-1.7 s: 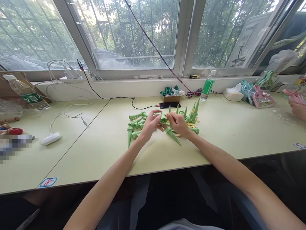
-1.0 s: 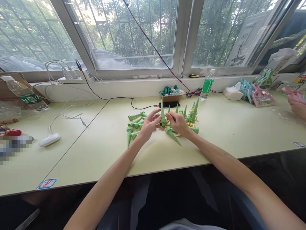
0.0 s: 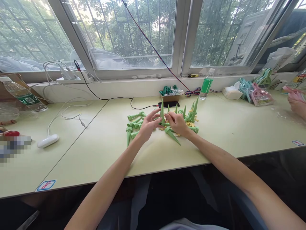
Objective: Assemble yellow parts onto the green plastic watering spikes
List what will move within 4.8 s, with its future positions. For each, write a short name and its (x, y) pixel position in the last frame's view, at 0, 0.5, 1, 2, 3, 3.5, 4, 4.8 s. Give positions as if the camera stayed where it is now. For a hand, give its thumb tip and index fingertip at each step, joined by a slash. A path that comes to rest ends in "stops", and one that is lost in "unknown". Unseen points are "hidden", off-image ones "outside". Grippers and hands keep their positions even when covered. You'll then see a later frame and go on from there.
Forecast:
green plastic watering spike: (162, 112) (162, 113) (162, 113) (161, 119) (161, 117) (161, 119) (163, 123) (161, 117)
left hand: (163, 118)/(162, 108) (163, 120)/(163, 108) (164, 120)/(163, 110) (164, 122)/(164, 117) (161, 112)/(160, 117) (163, 113)/(160, 119) (165, 117)/(161, 116) (166, 122)/(163, 115)

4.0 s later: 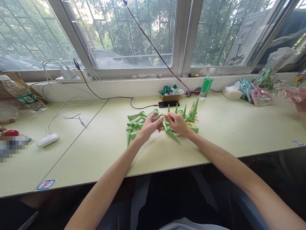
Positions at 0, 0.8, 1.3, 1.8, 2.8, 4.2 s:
green plastic watering spike: (164, 123) (161, 117) stops

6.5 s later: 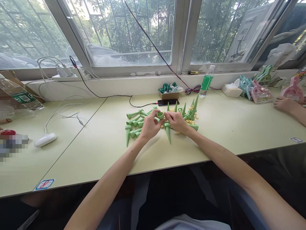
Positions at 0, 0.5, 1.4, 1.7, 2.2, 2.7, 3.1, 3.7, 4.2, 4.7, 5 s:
green plastic watering spike: (160, 116) (160, 116) (160, 114) (160, 115) (161, 116) (162, 117) (164, 118) (165, 119) stops
left hand: (166, 120)/(162, 114) (166, 119)/(161, 114) (167, 116)/(162, 115) (156, 106)/(159, 114) (161, 110)/(163, 116) (162, 111)/(163, 116) (163, 112)/(164, 117) (165, 114)/(165, 117) stops

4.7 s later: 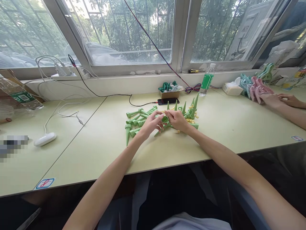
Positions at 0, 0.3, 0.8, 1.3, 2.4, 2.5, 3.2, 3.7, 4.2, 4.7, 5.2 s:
left hand: (165, 114)/(165, 116) (166, 114)/(165, 116) (167, 115)/(166, 116) (167, 116)/(166, 117) (168, 117)/(166, 117) (168, 117)/(166, 117) (169, 120)/(166, 116) (169, 120)/(167, 116) (170, 123)/(165, 114) (168, 126)/(167, 112) (166, 126)/(169, 114)

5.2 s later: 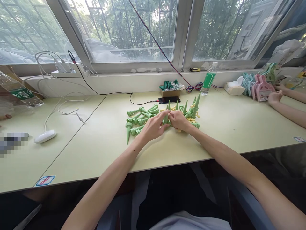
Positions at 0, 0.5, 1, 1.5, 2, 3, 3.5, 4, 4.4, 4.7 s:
green plastic watering spike: (165, 119) (162, 112) (161, 111) (161, 111) (162, 110) (159, 113) (161, 121) stops
left hand: (167, 125)/(170, 113) (168, 117)/(162, 105) (166, 113)/(158, 105) (166, 114)/(162, 113) (166, 116)/(162, 111) (163, 115)/(161, 111) (165, 112)/(161, 114) (164, 112)/(161, 114) (164, 112)/(161, 113) (163, 113)/(160, 112)
right hand: (168, 114)/(173, 122) (165, 109)/(170, 118) (165, 109)/(169, 117) (165, 111)/(170, 118) (165, 110)/(170, 118) (164, 111)/(168, 118) stops

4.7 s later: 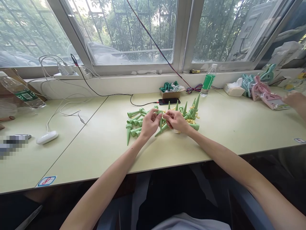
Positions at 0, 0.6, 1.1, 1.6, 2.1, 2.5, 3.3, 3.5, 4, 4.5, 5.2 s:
green plastic watering spike: (161, 121) (160, 117) (162, 111) (159, 115) (161, 116) (162, 115) (164, 110) (163, 112) (164, 118) (163, 115) (166, 116)
left hand: (163, 114)/(160, 113) (163, 114)/(161, 112) (159, 108)/(157, 112) (158, 108)/(161, 120) (162, 111)/(162, 116) (163, 115)/(161, 117) (163, 112)/(161, 110) (161, 109)/(162, 121) (163, 113)/(163, 123) (166, 118)/(162, 120) (163, 119)/(167, 115)
right hand: (162, 115)/(167, 120) (163, 113)/(167, 122) (166, 109)/(168, 116) (164, 114)/(166, 120) (165, 113)/(168, 119) (165, 112)/(170, 119) (168, 107)/(171, 115) (167, 109)/(171, 117) stops

